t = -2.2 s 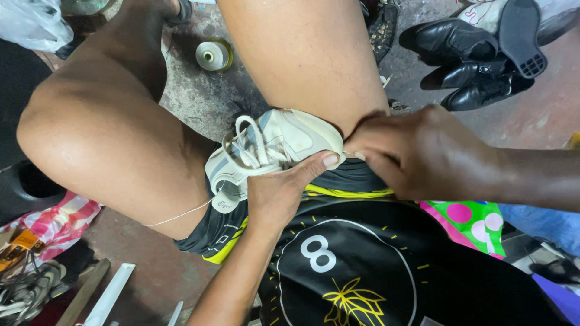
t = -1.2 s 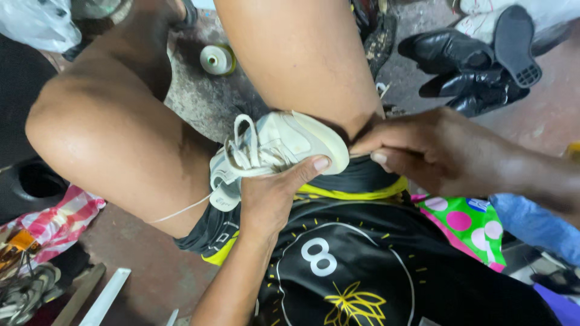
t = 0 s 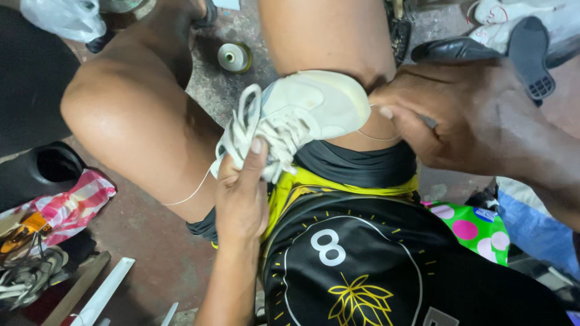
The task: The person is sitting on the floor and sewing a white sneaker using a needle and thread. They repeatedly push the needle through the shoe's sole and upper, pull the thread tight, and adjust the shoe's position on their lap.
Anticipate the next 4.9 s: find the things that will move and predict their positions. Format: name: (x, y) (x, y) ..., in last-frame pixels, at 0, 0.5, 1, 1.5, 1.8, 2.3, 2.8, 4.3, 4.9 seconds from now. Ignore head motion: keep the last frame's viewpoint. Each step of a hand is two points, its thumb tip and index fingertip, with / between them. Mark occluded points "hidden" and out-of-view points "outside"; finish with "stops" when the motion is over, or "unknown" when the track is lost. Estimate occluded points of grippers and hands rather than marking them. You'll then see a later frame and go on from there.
white sneaker: (292, 118) (268, 122) (275, 129) (273, 123) (271, 124) (266, 130) (269, 139) (265, 139) (259, 149)
wooden-handled sewing awl: (377, 105) (396, 61) (392, 62) (395, 65) (398, 64) (395, 75) (363, 111) hidden hidden
white thread: (192, 193) (186, 195) (181, 196) (174, 194) (159, 195) (177, 203) (171, 197) (160, 196) (365, 157)
left hand: (260, 141)/(270, 123) (202, 267)/(241, 169) (146, 233)/(131, 231) (252, 175)/(237, 183) (217, 220)/(223, 218) (278, 170)/(269, 148) (269, 175)/(269, 160) (259, 181)/(263, 163) (251, 184)/(251, 167)
right hand: (388, 108)/(375, 101) (286, 167)/(280, 134) (302, 141)/(316, 130) (300, 144)/(309, 132) (295, 149)/(301, 136) (282, 197)/(280, 174) (385, 113)/(368, 107) (366, 145)/(375, 108) (365, 133)/(413, 107)

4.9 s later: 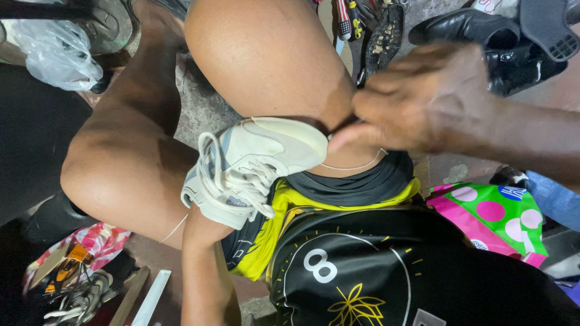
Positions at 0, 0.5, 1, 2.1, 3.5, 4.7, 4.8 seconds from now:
white sneaker: (252, 165) (249, 161) (237, 157) (236, 146) (247, 157) (288, 134) (284, 139)
wooden-handled sewing awl: hidden hidden hidden (372, 136) (368, 144) (358, 92) (357, 97)
white thread: (349, 166) (349, 127) (353, 159) (347, 154) (355, 161) (215, 211) (226, 216)
left hand: (252, 198)/(250, 182) (199, 219)/(194, 199) (347, 146)/(342, 137) (297, 170)/(293, 129) (378, 158)/(325, 68) (215, 220)/(205, 211) (240, 214)/(215, 221)
right hand: (343, 142)/(388, 110) (387, 127)/(420, 94) (368, 174)/(369, 142) (379, 154)/(375, 165) (385, 134)/(362, 115) (325, 135)/(308, 78) (321, 137)/(304, 81)

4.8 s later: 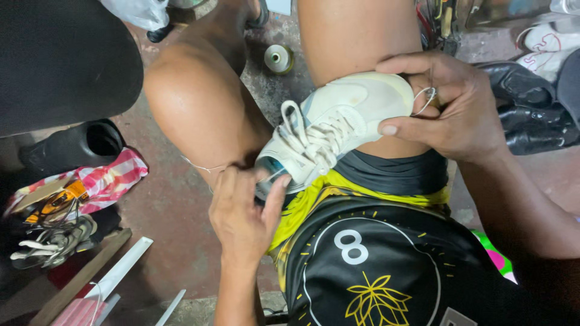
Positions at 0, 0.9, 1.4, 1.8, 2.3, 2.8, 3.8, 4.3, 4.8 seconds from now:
white sneaker: (333, 127) (336, 125) (338, 127) (334, 129) (311, 140) (336, 126) (331, 137) (326, 155) (309, 194)
wooden-handled sewing awl: (433, 98) (428, 92) (428, 102) (425, 115) hidden hidden (400, 105) (355, 154) hidden
white thread: (270, 176) (236, 199) (230, 199) (296, 165) (366, 129) (325, 143) (235, 175) hidden hidden
left hand: (282, 178)/(259, 178) (283, 191)/(275, 176) (288, 169)/(275, 167) (282, 172)/(269, 189) (272, 171)/(264, 192) (264, 180)/(259, 189) (227, 185)/(216, 184) (367, 188)/(327, 103) (298, 244)/(311, 132)
right hand: (383, 128)/(388, 71) (385, 125)/(388, 71) (385, 134)/(388, 78) (378, 141)/(379, 72) (383, 163)/(391, 43) (353, 138)/(346, 85) (360, 137)/(355, 94) (386, 131)/(352, 127) (373, 164)/(349, 148)

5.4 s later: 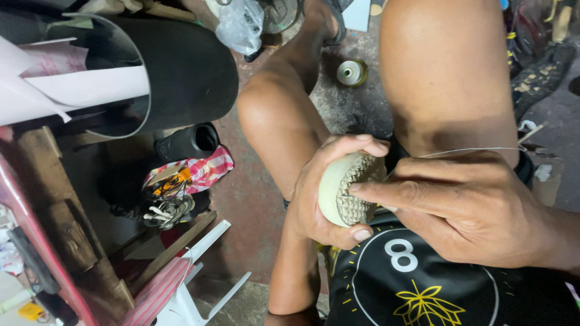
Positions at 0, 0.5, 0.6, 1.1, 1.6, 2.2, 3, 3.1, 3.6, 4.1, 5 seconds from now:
white sneaker: (349, 188) (383, 163) (393, 159) (411, 161) (423, 156) (421, 151) (386, 159) (384, 158) (375, 148) (368, 153) (357, 156)
white thread: (467, 150) (467, 150) (467, 150) (467, 150) (467, 150) (467, 150) (330, 160) (316, 169) (449, 191) (437, 188) (437, 188)
left hand: (370, 234)/(360, 142) (420, 196)/(390, 115) (431, 195)/(400, 108) (422, 185)/(420, 137) (437, 178)/(439, 131) (433, 167)/(435, 118) (342, 164)/(324, 141) (311, 180)/(308, 174) (322, 163)/(328, 169) (340, 184)/(354, 148) (419, 170)/(416, 162)
right hand: (395, 208)/(366, 187) (444, 185)/(406, 161) (459, 181)/(426, 160) (470, 179)/(441, 164) (480, 177)/(454, 165) (470, 165)/(451, 157) (494, 181)/(456, 161) (497, 173)/(470, 161) (497, 163)/(470, 153) (498, 171)/(472, 154) (467, 177)/(453, 155)

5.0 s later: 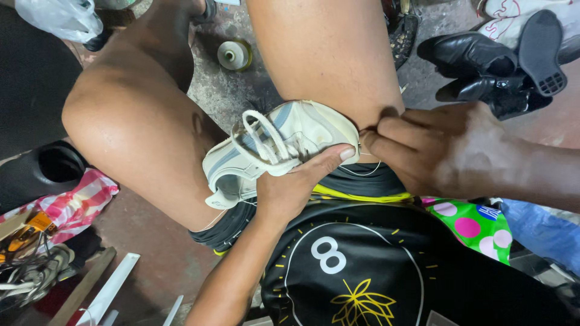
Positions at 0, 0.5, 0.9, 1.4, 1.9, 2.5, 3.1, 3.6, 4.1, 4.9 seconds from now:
white sneaker: (279, 149) (278, 147) (289, 133) (291, 134) (289, 142) (284, 132) (281, 135) (286, 150) (285, 153) (284, 143)
wooden-handled sewing awl: hidden hidden hidden (431, 91) (408, 90) (404, 81) (403, 78) (405, 98) (380, 117) (371, 116)
white thread: (364, 172) (364, 172) (364, 172) (277, 198) (212, 218) (193, 220) (386, 146) (380, 158) (377, 159) (364, 150)
left hand: (345, 155)/(340, 146) (338, 153)/(335, 144) (259, 147)/(277, 121) (201, 247)/(227, 177) (159, 248)/(154, 246) (264, 181)/(258, 180) (276, 176)/(273, 161) (284, 177)/(283, 163) (283, 183)/(287, 174) (289, 179)/(289, 166)
right hand: (390, 154)/(374, 134) (372, 141)/(375, 142) (394, 134)/(391, 93) (297, 166)/(302, 150) (313, 144)/(328, 147) (293, 160)/(304, 158) (273, 192)/(284, 178) (416, 119)/(399, 92) (451, 132)/(392, 100) (442, 129)/(392, 109)

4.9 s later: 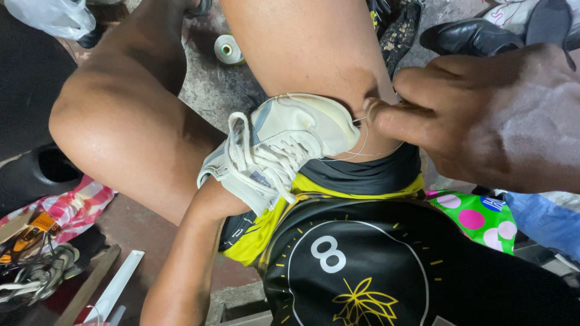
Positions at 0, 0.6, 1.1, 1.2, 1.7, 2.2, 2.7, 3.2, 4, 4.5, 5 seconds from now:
white sneaker: (276, 148) (275, 139) (276, 151) (276, 154) (272, 164) (292, 150) (292, 142) (307, 139) (293, 137) (288, 139) (300, 151)
wooden-handled sewing awl: (362, 119) (357, 110) hidden hidden hidden hidden hidden (526, 82) hidden hidden (413, 131)
white thread: (361, 149) (357, 143) (364, 153) (365, 155) (360, 134) (364, 137) (378, 155) (426, 141) (393, 96) (374, 141) (392, 129)
left hand: (283, 184)/(283, 171) (274, 174)/(278, 166) (270, 185)/(272, 170) (269, 187)/(272, 171) (268, 195)/(272, 182) (377, 197)/(355, 170) (386, 138)/(393, 113) (409, 157)/(455, 86) (401, 160)/(429, 63) (393, 160)/(404, 75) (256, 222)/(197, 195)
right hand: (436, 130)/(383, 111) (418, 129)/(384, 107) (403, 144)/(389, 119) (395, 142)/(385, 118) (393, 133)/(434, 99) (403, 153)/(437, 116) (376, 157)/(378, 142) (504, 124)/(487, 142) (472, 75)/(461, 55) (400, 137)/(382, 118) (381, 170)/(376, 99)

